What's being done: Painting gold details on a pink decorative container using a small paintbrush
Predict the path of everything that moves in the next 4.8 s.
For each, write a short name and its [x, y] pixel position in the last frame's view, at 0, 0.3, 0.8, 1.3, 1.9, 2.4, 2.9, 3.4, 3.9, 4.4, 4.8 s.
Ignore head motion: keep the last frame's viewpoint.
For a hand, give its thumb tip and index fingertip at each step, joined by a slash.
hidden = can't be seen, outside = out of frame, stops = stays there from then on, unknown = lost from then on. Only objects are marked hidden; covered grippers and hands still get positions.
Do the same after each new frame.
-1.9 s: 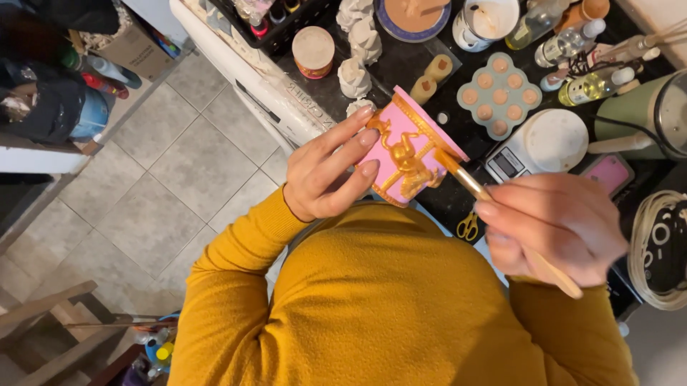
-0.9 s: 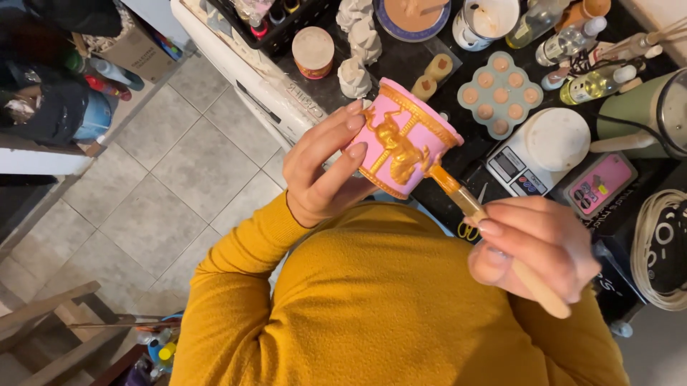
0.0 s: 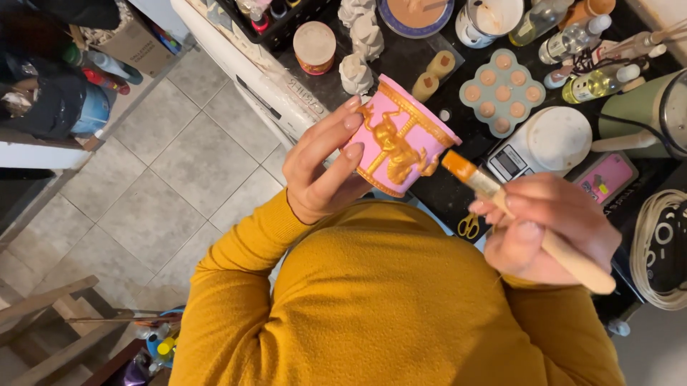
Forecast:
pink carousel container with gold horses: [403, 136] [404, 137] [405, 138] [392, 145] [396, 140] [389, 135] [390, 138] [391, 136] [385, 146] [368, 146] [363, 144]
wooden-handled flat paintbrush: [523, 219] [502, 224] [503, 220] [628, 244] [541, 230] [443, 235] [445, 239] [439, 240] [541, 186] [438, 189] [412, 197]
left hand: [384, 166]/[355, 148] [381, 166]/[355, 151] [381, 166]/[359, 151] [383, 192]/[344, 136] [389, 198]/[347, 118] [390, 182]/[342, 118] [390, 184]/[344, 120] [387, 185]/[344, 119] [381, 196]/[349, 127] [366, 195]/[332, 133] [366, 188]/[326, 131]
right hand: [511, 226]/[505, 213] [497, 218]/[492, 205] [501, 218]/[490, 202] [651, 270]/[624, 244] [511, 235]/[533, 228] [429, 234]/[440, 214] [421, 231]/[432, 217] [418, 236]/[423, 220] [533, 190]/[523, 187] [417, 192]/[412, 180] [386, 188]/[387, 192]

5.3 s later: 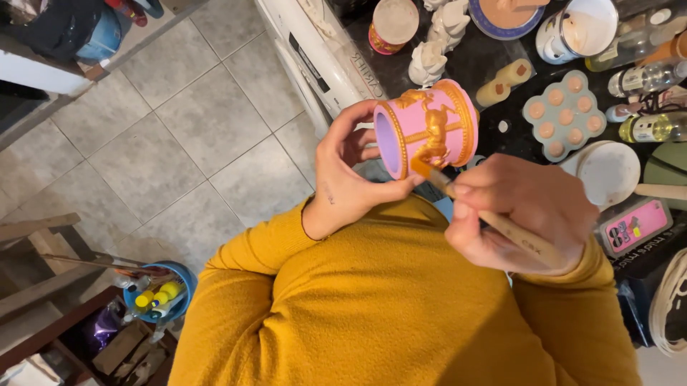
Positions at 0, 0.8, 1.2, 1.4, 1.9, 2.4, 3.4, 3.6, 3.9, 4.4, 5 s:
wooden-handled flat paintbrush: [485, 212] [453, 230] [572, 256] [602, 222] [478, 228] [453, 217] [500, 216] [502, 214] [509, 220] [484, 220] [505, 224]
left hand: [419, 176]/[385, 107] [415, 174]/[381, 104] [417, 176]/[386, 103] [409, 176]/[391, 107] [412, 182]/[386, 107] [414, 182]/[382, 108] [417, 177]/[381, 105] [418, 178]/[379, 104] [416, 178]/[377, 104] [416, 177]/[371, 105] [417, 172]/[369, 102]
right hand: [460, 204]/[456, 197] [438, 229]/[449, 216] [526, 242]/[532, 246] [606, 213]/[595, 212] [461, 224]/[458, 206] [443, 231]/[442, 203] [490, 203]/[477, 191] [494, 202]/[480, 190] [495, 210]/[477, 204] [481, 217]/[473, 204] [491, 215]/[488, 199]

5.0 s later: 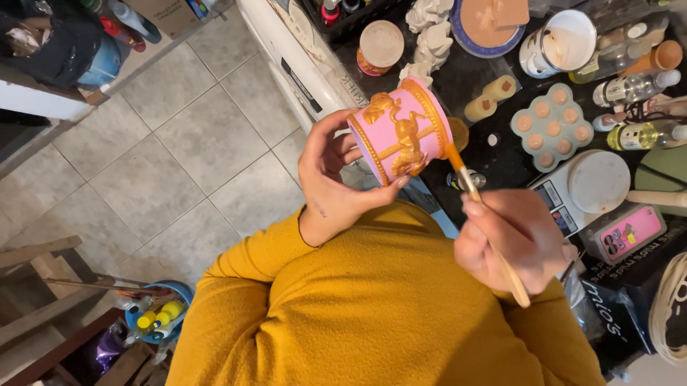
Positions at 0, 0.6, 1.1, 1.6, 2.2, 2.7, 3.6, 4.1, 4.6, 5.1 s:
wooden-handled flat paintbrush: [487, 224] [471, 217] [460, 232] [457, 232] [469, 226] [517, 225] [425, 221] [466, 224] [444, 215] [505, 213]
left hand: [404, 178]/[355, 114] [405, 181]/[359, 114] [404, 184]/[358, 114] [406, 186]/[359, 119] [406, 183]/[359, 121] [396, 177]/[371, 123] [399, 181]/[361, 120] stops
right hand: [473, 216]/[470, 201] [460, 209]/[459, 189] [451, 232]/[448, 211] [446, 235]/[447, 212] [452, 220]/[455, 207] [503, 227]/[522, 227] [428, 216]/[419, 212] [449, 217]/[443, 218] [432, 214]/[433, 207] [503, 216]/[497, 213]

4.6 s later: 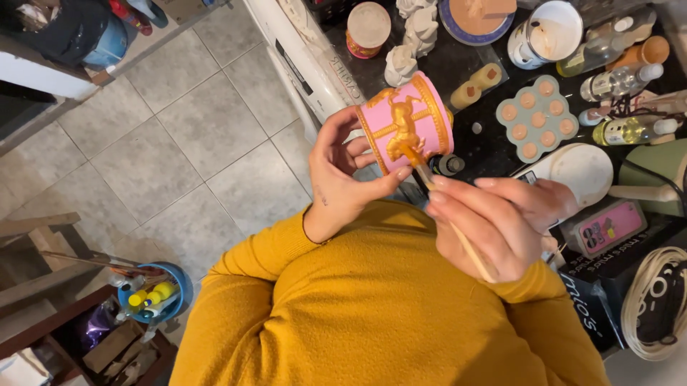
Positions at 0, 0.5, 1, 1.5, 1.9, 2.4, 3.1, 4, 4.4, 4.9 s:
pink carousel container with gold horses: [406, 123] [405, 129] [385, 145] [401, 153] [396, 151] [406, 153] [430, 136] [432, 140] [428, 133] [420, 126]
wooden-handled flat paintbrush: [449, 213] [511, 213] [521, 174] [496, 175] [506, 174] [542, 179] [508, 183] [485, 198] [553, 189] [483, 218]
left hand: [407, 175]/[365, 113] [406, 172]/[367, 116] [386, 174]/[364, 135] [402, 184]/[381, 142] [395, 182]/[378, 141] [402, 183]/[388, 144] [426, 177]/[399, 128] [426, 177]/[401, 125] [422, 176]/[395, 121] [416, 178]/[389, 118]
right hand: [436, 212]/[438, 204] [509, 216]/[503, 212] [512, 164]/[515, 172] [489, 165]/[490, 171] [499, 165]/[500, 169] [560, 178]/[546, 183] [495, 161]/[485, 171] [464, 176]/[483, 185] [539, 176]/[574, 182] [477, 215]/[502, 215]

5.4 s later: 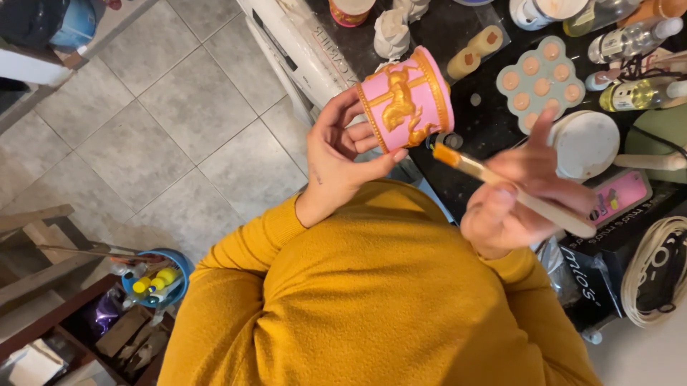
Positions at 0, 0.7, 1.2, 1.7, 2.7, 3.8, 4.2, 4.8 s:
wooden-handled flat paintbrush: [511, 190] [472, 186] [498, 194] [451, 181] [452, 194] [496, 177] [475, 194] [476, 194]
right hand: [503, 183]/[509, 190] [459, 173]/[469, 181] [483, 182]/[480, 188] [445, 181]/[446, 165] [445, 191]/[446, 177] [494, 186]/[495, 173] [460, 193]/[460, 174] [454, 197]/[461, 179]

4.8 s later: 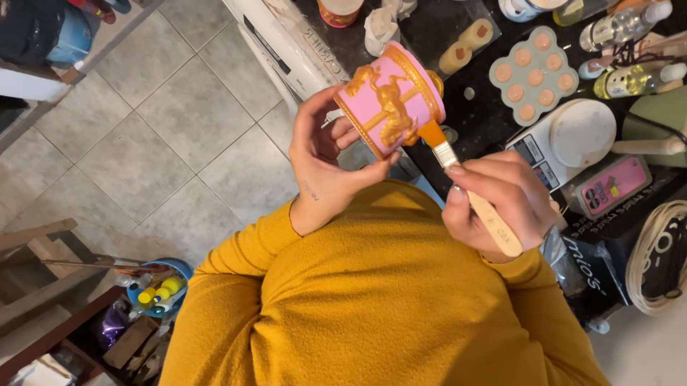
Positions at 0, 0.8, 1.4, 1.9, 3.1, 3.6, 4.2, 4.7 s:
wooden-handled flat paintbrush: [469, 189] [456, 184] [440, 193] [445, 188] [464, 175] [467, 183] [456, 197] [558, 183]
left hand: [398, 158]/[341, 92] [398, 159]/[342, 92] [398, 155]/[343, 91] [400, 155]/[343, 89] [397, 155]/[348, 98] [393, 154]/[355, 100] [391, 155]/[358, 99] [378, 140]/[370, 93]
right hand: [447, 192]/[454, 175] [452, 186]/[449, 169] [428, 189]/[427, 178] [435, 187]/[432, 174] [467, 179]/[457, 157] [460, 187]/[452, 168] [444, 190]/[437, 171] [554, 185]/[557, 182]

